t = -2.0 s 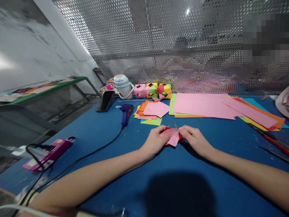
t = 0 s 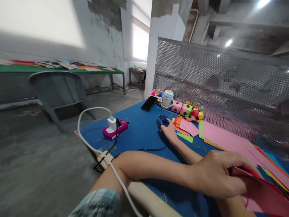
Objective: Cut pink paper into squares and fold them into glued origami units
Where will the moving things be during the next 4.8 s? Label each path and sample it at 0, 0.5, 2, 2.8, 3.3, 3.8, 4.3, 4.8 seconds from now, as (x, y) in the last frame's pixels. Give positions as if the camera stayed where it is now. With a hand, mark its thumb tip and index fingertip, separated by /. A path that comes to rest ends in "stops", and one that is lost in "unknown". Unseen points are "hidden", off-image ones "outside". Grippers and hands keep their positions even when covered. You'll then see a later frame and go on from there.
pink and red folded origami unit: (264, 194) (204, 147) (194, 161) stops
blue hot glue gun: (164, 121) (215, 154) (214, 174) stops
left hand: (257, 186)/(269, 189) (202, 145)/(206, 144) (193, 159)/(196, 161) stops
right hand: (161, 124)/(163, 122) (204, 154)/(198, 153) (215, 182)/(213, 179) (215, 181)/(213, 179) (217, 183)/(214, 180) stops

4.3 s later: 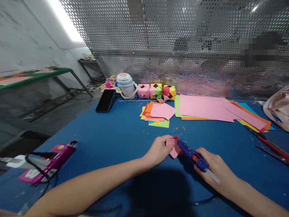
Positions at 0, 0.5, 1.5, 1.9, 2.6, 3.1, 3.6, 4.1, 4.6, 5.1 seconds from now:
pink and red folded origami unit: (174, 148) (174, 146) (174, 146) (174, 147) (174, 146) (174, 145) (174, 144) (179, 151) (185, 167) (185, 164)
blue hot glue gun: (193, 156) (193, 154) (193, 156) (194, 155) (195, 154) (197, 154) (204, 137) (200, 138) stops
left hand: (173, 144)/(178, 146) (173, 146)/(176, 146) (173, 145)/(177, 147) (174, 145)/(177, 147) (171, 146)/(176, 146) (172, 145)/(176, 145) (173, 145)/(175, 144) (180, 152)/(177, 147) (185, 165)/(183, 161) (182, 155)/(182, 159)
right hand: (198, 163)/(195, 161) (198, 162)/(194, 160) (198, 162)/(195, 160) (197, 162)/(194, 160) (199, 161)/(197, 158) (198, 161)/(196, 158) (200, 142)/(197, 140) (203, 159)/(209, 167) (191, 161)/(192, 164) (191, 160)/(187, 156)

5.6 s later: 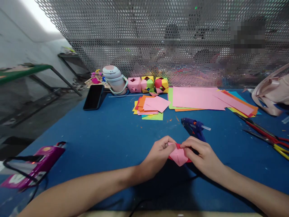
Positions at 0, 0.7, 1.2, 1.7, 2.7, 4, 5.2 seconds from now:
pink and red folded origami unit: (179, 154) (183, 163) (182, 160) (181, 155) (169, 135) (171, 139) (170, 136)
blue hot glue gun: (193, 127) (193, 127) (193, 127) (193, 127) (195, 129) (187, 143) (197, 127)
left hand: (176, 145)/(177, 149) (179, 154)/(180, 158) (181, 150)/(182, 155) (181, 153)/(175, 150) (168, 133)/(166, 135) (171, 134)/(172, 137) (169, 133)/(168, 134)
right hand: (187, 148)/(180, 151) (184, 152)/(184, 160) (185, 150)/(183, 156) (187, 147)/(186, 152) (198, 139)/(197, 131) (191, 148)/(189, 147) (194, 131)/(193, 131)

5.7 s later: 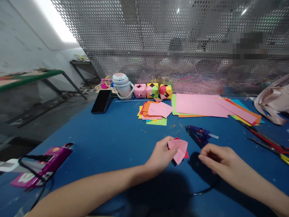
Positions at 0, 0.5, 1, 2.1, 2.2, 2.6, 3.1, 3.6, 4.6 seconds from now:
pink and red folded origami unit: (179, 150) (184, 159) (184, 161) (186, 168) (186, 168) (183, 161) (186, 156) (183, 162) (176, 144)
left hand: (178, 147)/(178, 147) (182, 155)/(179, 157) (183, 157)/(180, 158) (183, 155)/(187, 158) (184, 155)/(187, 158) (180, 153)/(180, 154) (183, 150)/(180, 154) (185, 153)/(188, 157) (179, 140)/(178, 142)
right hand: (201, 155)/(206, 163) (194, 150)/(194, 158) (189, 152)/(188, 153) (191, 156)/(190, 161) (192, 156)/(189, 161) (189, 157)/(188, 158) (188, 155)/(188, 152) (188, 154)/(189, 159) (205, 147)/(204, 144)

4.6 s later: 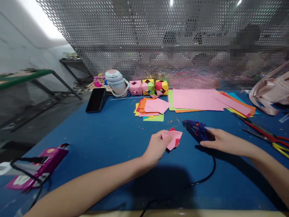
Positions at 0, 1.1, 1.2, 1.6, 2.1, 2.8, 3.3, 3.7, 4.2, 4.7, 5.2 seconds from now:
pink and red folded origami unit: (173, 139) (172, 139) (173, 139) (172, 140) (173, 139) (173, 139) (175, 141) (181, 155) (181, 155) (181, 159) (182, 160)
blue hot glue gun: (196, 130) (191, 144) (193, 143) (191, 145) (193, 143) (197, 128) stops
left hand: (176, 135)/(175, 136) (174, 135)/(177, 136) (174, 136)/(177, 135) (174, 135)/(177, 135) (174, 135)/(176, 134) (174, 136)/(175, 134) (176, 138)/(176, 137) (181, 151)/(183, 150) (180, 145)/(180, 150) (180, 149)/(185, 154) (181, 148)/(183, 153)
right hand: (202, 140)/(201, 137) (195, 148)/(192, 147) (196, 148)/(193, 147) (195, 148)/(193, 149) (197, 148)/(195, 147) (195, 132)/(195, 133) (197, 148)/(203, 154) (186, 147)/(188, 150) (187, 147)/(185, 149) (186, 149)/(189, 154) (187, 150)/(186, 150)

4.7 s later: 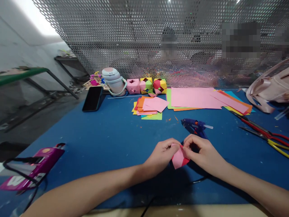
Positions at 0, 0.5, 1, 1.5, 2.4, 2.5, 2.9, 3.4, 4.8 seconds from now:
pink and red folded origami unit: (179, 156) (180, 158) (181, 162) (182, 157) (184, 159) (183, 157) (181, 156) (181, 158) (182, 158)
left hand: (178, 147)/(183, 151) (180, 146)/(181, 151) (180, 153)/(180, 154) (181, 149)/(179, 150) (181, 150)/(177, 152) (180, 149)/(177, 151) (183, 145)/(182, 147) (182, 146)/(181, 151) (181, 147)/(180, 150)
right hand: (184, 147)/(187, 152) (185, 147)/(184, 147) (185, 150)/(183, 156) (184, 147)/(182, 150) (185, 146)/(184, 152) (185, 145)/(182, 148) (184, 144)/(182, 146) (184, 145)/(183, 149) (183, 147)/(185, 153)

